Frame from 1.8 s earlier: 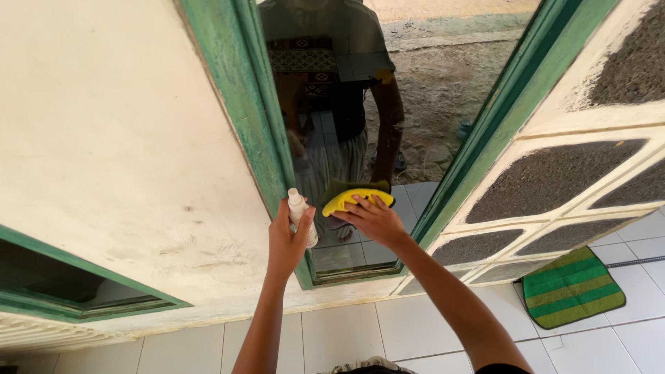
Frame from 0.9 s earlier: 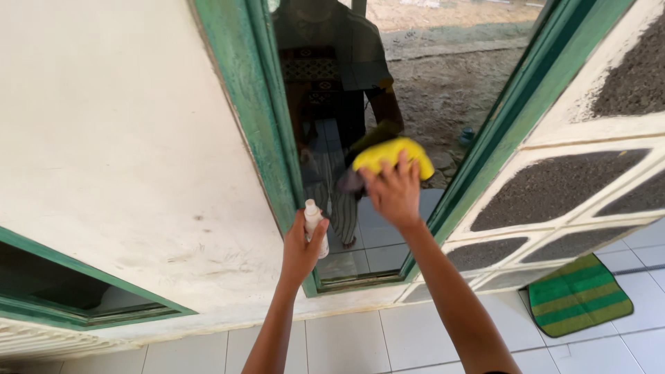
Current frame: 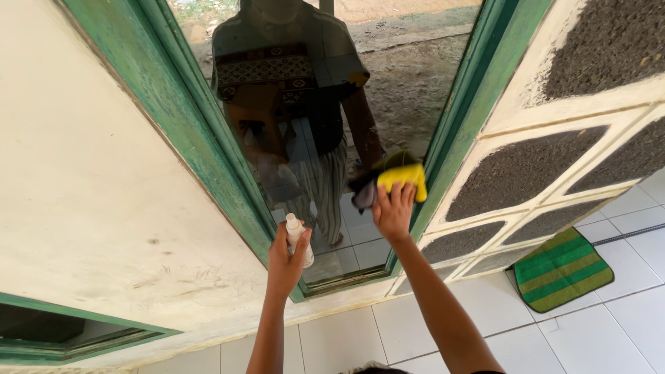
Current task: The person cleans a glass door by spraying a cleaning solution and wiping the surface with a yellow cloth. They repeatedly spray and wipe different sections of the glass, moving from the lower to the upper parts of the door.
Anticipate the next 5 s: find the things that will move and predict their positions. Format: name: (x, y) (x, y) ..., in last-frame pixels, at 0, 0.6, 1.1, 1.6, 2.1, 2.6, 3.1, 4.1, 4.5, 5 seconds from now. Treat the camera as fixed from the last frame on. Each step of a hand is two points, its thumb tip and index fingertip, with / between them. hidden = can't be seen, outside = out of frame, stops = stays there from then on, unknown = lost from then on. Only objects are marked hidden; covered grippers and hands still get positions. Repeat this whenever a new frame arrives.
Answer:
white spray bottle: (298, 239) (293, 242) (277, 249) (265, 264) (284, 267) (304, 282) (314, 289) (336, 294) (335, 301) (324, 301)
yellow and grey cloth: (397, 184) (358, 175) (320, 155) (325, 225) (349, 231) (371, 207) (391, 204) (377, 254) (366, 273) (360, 267)
left hand: (308, 232)/(302, 225) (302, 235)/(296, 228) (287, 242)/(281, 236) (273, 256)/(269, 250) (293, 261)/(290, 256) (313, 277)/(310, 273) (322, 283)/(320, 281) (342, 290)/(339, 288) (341, 299)/(339, 296) (329, 297)/(327, 295)
right hand: (375, 199)/(380, 181) (333, 197)/(331, 181) (300, 187)/(291, 172) (323, 245)/(303, 235) (340, 248)/(331, 232) (353, 220)/(357, 206) (371, 215)/(380, 201) (364, 263)/(375, 251) (356, 283)/(367, 272) (349, 276)/(344, 269)

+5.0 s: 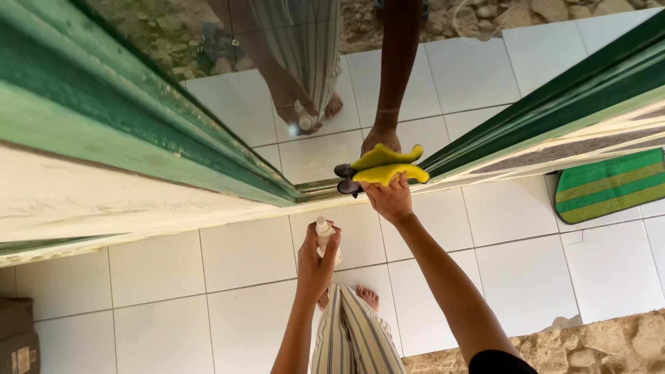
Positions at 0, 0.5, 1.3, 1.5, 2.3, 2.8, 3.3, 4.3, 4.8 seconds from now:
white spray bottle: (326, 239) (304, 247) (278, 262) (261, 257) (139, 293) hidden hidden outside outside
yellow and grey cloth: (387, 175) (357, 172) (321, 164) (319, 174) outside (302, 9) hidden outside outside
left hand: (336, 235)/(332, 227) (313, 242)/(309, 232) (287, 255)/(284, 243) (275, 252)/(273, 243) (148, 291)/(175, 204) unknown
right hand: (366, 187)/(359, 176) (344, 187)/(329, 179) (308, 188)/(295, 180) (320, 192)/(300, 182) outside (248, 141)/(176, 69) unknown

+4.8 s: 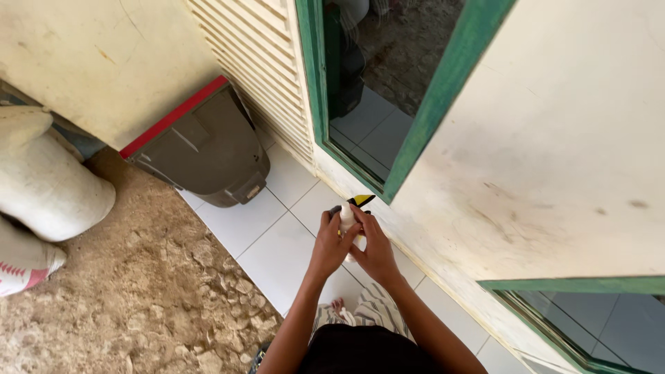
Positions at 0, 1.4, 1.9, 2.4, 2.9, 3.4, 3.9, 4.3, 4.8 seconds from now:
white spray bottle: (349, 222) (353, 94) (360, 133) (357, 92) (354, 3) outside outside hidden hidden
yellow and grey cloth: (359, 204) (305, 93) (293, 87) (296, 70) (301, 12) outside outside outside hidden
left hand: (358, 226)/(350, 215) (301, 88)/(308, 88) (288, 81)/(296, 82) (289, 65)/(298, 66) (296, 0)/(303, 2) outside outside outside unknown
right hand: (344, 243)/(353, 206) (350, 95)/(362, 80) (356, 131)/(372, 120) (354, 89)/(369, 80) outside outside outside unknown

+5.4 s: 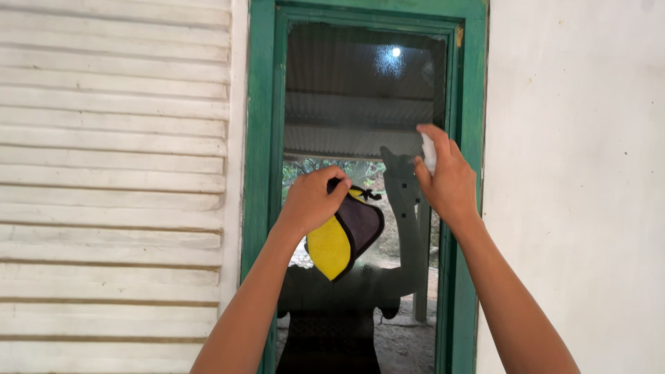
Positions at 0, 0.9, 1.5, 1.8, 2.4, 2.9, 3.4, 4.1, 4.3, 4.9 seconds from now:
white spray bottle: (429, 157) (459, 313) outside outside (374, 276) (359, 225) (298, 175) (273, 110) (276, 102) (273, 90)
yellow and grey cloth: (343, 229) outside outside outside (407, 302) (383, 262) (415, 173) (351, 104) (433, 88) (373, 58)
left hand: (346, 186)/(345, 186) outside outside outside (391, 295)/(373, 272) (371, 248)/(354, 215) (311, 196)/(293, 167) (289, 122)/(252, 86) (290, 114)/(258, 75) (289, 103)/(253, 66)
right hand: (418, 160)/(424, 128) (440, 302)/(453, 282) outside outside (398, 353)/(401, 325) (353, 284)/(353, 266) (396, 179)/(395, 169) (337, 126)/(339, 105) (410, 90)/(419, 62) (359, 64)/(351, 39)

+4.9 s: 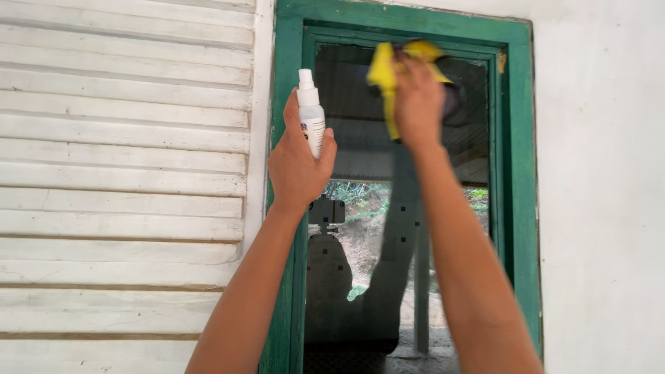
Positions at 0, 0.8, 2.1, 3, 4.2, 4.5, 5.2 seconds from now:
white spray bottle: (311, 118) (312, 121) (294, 153) (327, 236) (298, 310) (301, 311) outside
yellow and grey cloth: (412, 83) (377, 84) (437, 117) (459, 186) (359, 347) (384, 222) (445, 311)
left hand: (328, 133)/(290, 91) (329, 137)/(293, 93) (313, 169)/(277, 129) (343, 249)/(311, 213) (316, 319)/(280, 285) (319, 323)/(281, 285) outside/(323, 366)
right hand: (396, 89)/(389, 62) (358, 93)/(357, 60) (409, 131)/(408, 100) (429, 197)/(428, 165) outside (350, 247)/(345, 213) (421, 336)/(411, 302)

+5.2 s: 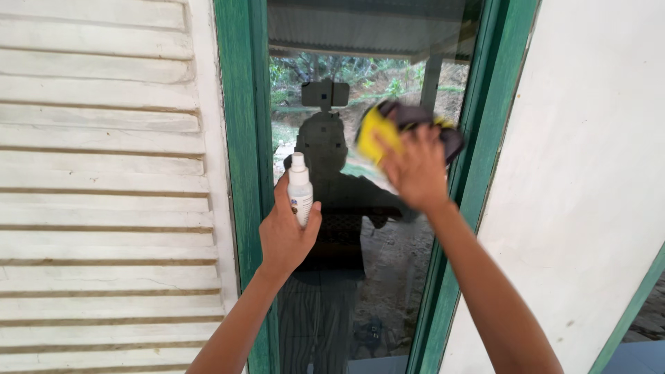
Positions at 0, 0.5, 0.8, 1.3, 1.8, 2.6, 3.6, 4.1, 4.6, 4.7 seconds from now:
white spray bottle: (300, 191) (291, 250) (276, 260) (271, 262) (270, 294) (315, 368) outside outside outside outside
yellow and grey cloth: (407, 137) (406, 263) (396, 178) (335, 246) (315, 280) (388, 358) (377, 295) (335, 352) outside outside
left hand: (316, 205)/(286, 173) (309, 257)/(279, 234) (293, 268)/(268, 245) (288, 272)/(265, 249) (287, 302)/(265, 282) outside/(315, 353) outside/(290, 369) outside outside outside
right hand: (382, 158)/(377, 130) (382, 282)/(379, 261) (364, 200)/(366, 174) (335, 265)/(309, 256) (311, 308)/(297, 294) outside/(370, 356) (356, 313)/(353, 297) (329, 369)/(316, 356) outside outside

